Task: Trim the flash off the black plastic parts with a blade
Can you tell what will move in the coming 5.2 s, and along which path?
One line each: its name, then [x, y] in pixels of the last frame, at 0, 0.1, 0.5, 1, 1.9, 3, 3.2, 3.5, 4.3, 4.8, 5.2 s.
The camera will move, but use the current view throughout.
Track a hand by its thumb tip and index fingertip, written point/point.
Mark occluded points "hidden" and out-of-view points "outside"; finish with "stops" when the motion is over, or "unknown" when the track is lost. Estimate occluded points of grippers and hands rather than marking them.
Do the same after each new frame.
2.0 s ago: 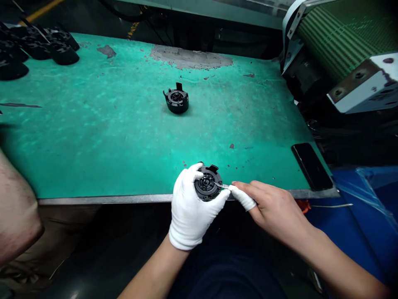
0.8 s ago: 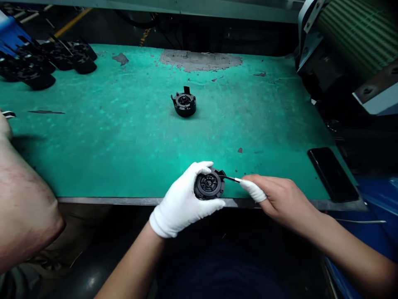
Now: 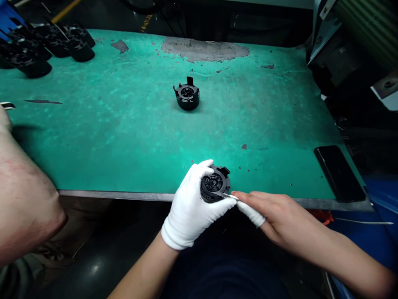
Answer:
black round plastic part: [215, 184] [214, 185] [215, 185] [215, 185] [200, 178] [203, 180] [203, 180] [204, 180] [205, 176] [207, 175] [208, 174]
thin metal trimming blade: [228, 196] [229, 197] [228, 193] [228, 196] [225, 182] [214, 178] [215, 178] [214, 178] [223, 183] stops
left hand: [234, 201]/[216, 175] [233, 201]/[216, 175] [233, 201]/[215, 175] [233, 203]/[216, 173] [213, 195]/[191, 152] [213, 183]/[192, 159] [214, 184]/[193, 160] [213, 184]/[193, 160] [214, 185]/[204, 154] [214, 186]/[211, 155] [214, 187]/[216, 156]
right hand: [259, 214]/[231, 197] [257, 212]/[231, 196] [256, 209]/[231, 193] [258, 211]/[229, 196] [247, 188]/[231, 180] [236, 186]/[221, 174] [237, 187]/[221, 174] [237, 186]/[221, 174] [254, 193]/[225, 180] [256, 191]/[226, 177] [252, 189]/[226, 180]

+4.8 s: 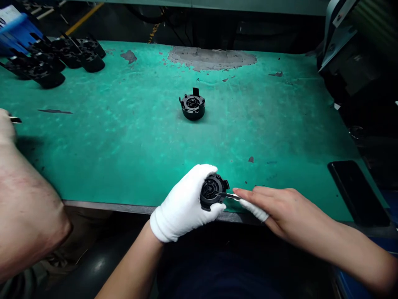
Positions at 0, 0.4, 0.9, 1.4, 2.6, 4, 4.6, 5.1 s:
black round plastic part: [213, 190] [215, 189] [215, 191] [208, 189] [209, 182] [220, 222] [219, 215] [222, 216]
thin metal trimming blade: [231, 196] [229, 196] [237, 191] [215, 232] [229, 188] [240, 233] [228, 218] [233, 220]
left hand: [220, 202]/[218, 169] [220, 203]/[223, 170] [227, 206]/[214, 171] [223, 200]/[200, 172] [224, 191]/[200, 160] [215, 213]/[215, 208] [209, 212]/[211, 207] [212, 208]/[212, 205]
right hand: [266, 209]/[233, 192] [262, 207]/[233, 195] [244, 205]/[239, 214] [220, 254]/[213, 263] [253, 189]/[235, 177] [251, 240]/[231, 246] [239, 222]/[234, 243] [240, 228]/[230, 232]

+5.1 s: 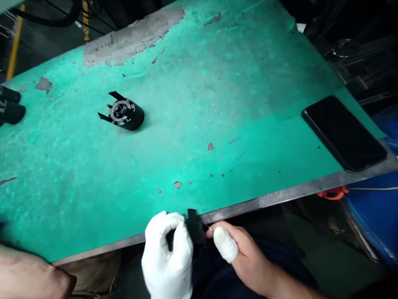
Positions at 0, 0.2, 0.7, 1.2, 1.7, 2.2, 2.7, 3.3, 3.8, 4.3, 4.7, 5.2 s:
black round plastic part: [192, 230] [188, 233] [178, 274] [176, 246] [174, 244] [176, 247] [177, 248] [178, 250] [158, 280] [144, 229] stops
thin metal trimming blade: [208, 227] [207, 239] [201, 230] [194, 239] [192, 229] [193, 232] [191, 232] [190, 229] outside [171, 211] [168, 208] [160, 211]
left hand: [178, 227]/[178, 223] [179, 230]/[177, 223] [193, 275]/[165, 244] [186, 239]/[176, 242] [188, 236]/[176, 249] [189, 242]/[178, 255] [190, 242]/[182, 257] [190, 241]/[185, 259] [176, 297]/[139, 250] [135, 242]/[145, 208] [138, 239]/[144, 204] [140, 241]/[147, 206]
right hand: [213, 236]/[208, 240] [206, 253]/[200, 221] [205, 247]/[192, 244] [201, 246]/[192, 259] [201, 235]/[198, 254] [200, 234]/[197, 249] [199, 235]/[197, 252] [196, 234]/[200, 252] outside/[175, 296] [199, 208]/[179, 200] [182, 214]/[164, 208] [179, 216]/[168, 213]

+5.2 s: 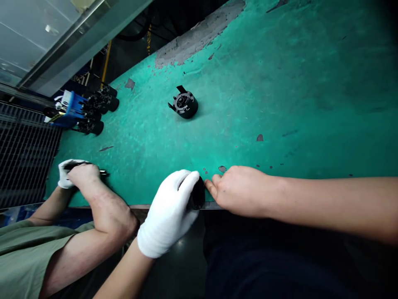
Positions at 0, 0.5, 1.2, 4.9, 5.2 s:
black round plastic part: [197, 193] [196, 185] [203, 205] [178, 93] [178, 93]
thin metal trimming blade: [206, 184] [210, 189] [223, 191] hidden [314, 134]
left hand: [190, 202]/[200, 175] [200, 200]/[190, 184] [199, 215]/[202, 193] [237, 180]/[216, 141] [267, 174]/[236, 131]
right hand: [223, 192]/[211, 188] [236, 198]/[213, 183] [237, 199]/[216, 191] unknown

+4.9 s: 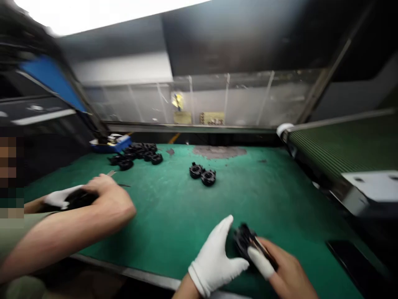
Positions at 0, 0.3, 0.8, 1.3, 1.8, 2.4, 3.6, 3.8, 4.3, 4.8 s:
black round plastic part: hidden [254, 236] [236, 250] [227, 257] [215, 250] [217, 245] [200, 241] [216, 261] [219, 258] [219, 259]
thin metal trimming blade: hidden [290, 239] [277, 260] [248, 273] [266, 251] [240, 217] [247, 213] [231, 260] [233, 264] [234, 265]
left hand: [240, 260]/[231, 218] [264, 263]/[244, 217] [244, 268]/[230, 223] [233, 278]/[225, 231] [206, 254]/[214, 229] [226, 261]/[209, 226] [209, 259]/[200, 224] [225, 280]/[212, 235] [234, 277]/[216, 237] [233, 276]/[216, 237]

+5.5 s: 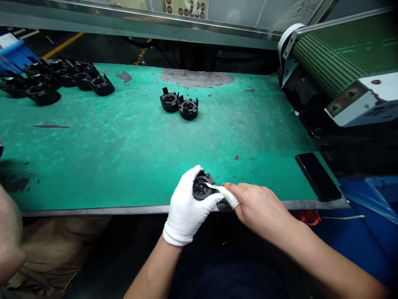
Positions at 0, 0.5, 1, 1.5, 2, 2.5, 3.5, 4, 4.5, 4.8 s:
black round plastic part: [203, 186] [209, 189] [209, 185] [211, 185] [210, 186] [211, 186] [212, 185] [211, 186] [212, 184] [223, 184]
thin metal trimming blade: [215, 187] [224, 183] [217, 182] [220, 176] [220, 189] [218, 188] [222, 178] [226, 192] [228, 179] [227, 162]
left hand: [220, 194]/[199, 168] [222, 201]/[210, 168] [227, 198]/[202, 162] [227, 197]/[203, 164] [227, 196]/[202, 164] [229, 200]/[205, 165] [229, 200]/[207, 166] [228, 199]/[209, 169] [228, 195]/[205, 169] [242, 222]/[214, 192]
right hand: [244, 201]/[223, 185] [236, 190]/[224, 184] [233, 189]/[220, 184] [238, 184]/[227, 179] [240, 199]/[229, 200] [242, 197]/[233, 199] [242, 179]/[225, 176] [249, 200]/[229, 194] [239, 193]/[225, 186] [240, 175]/[226, 166]

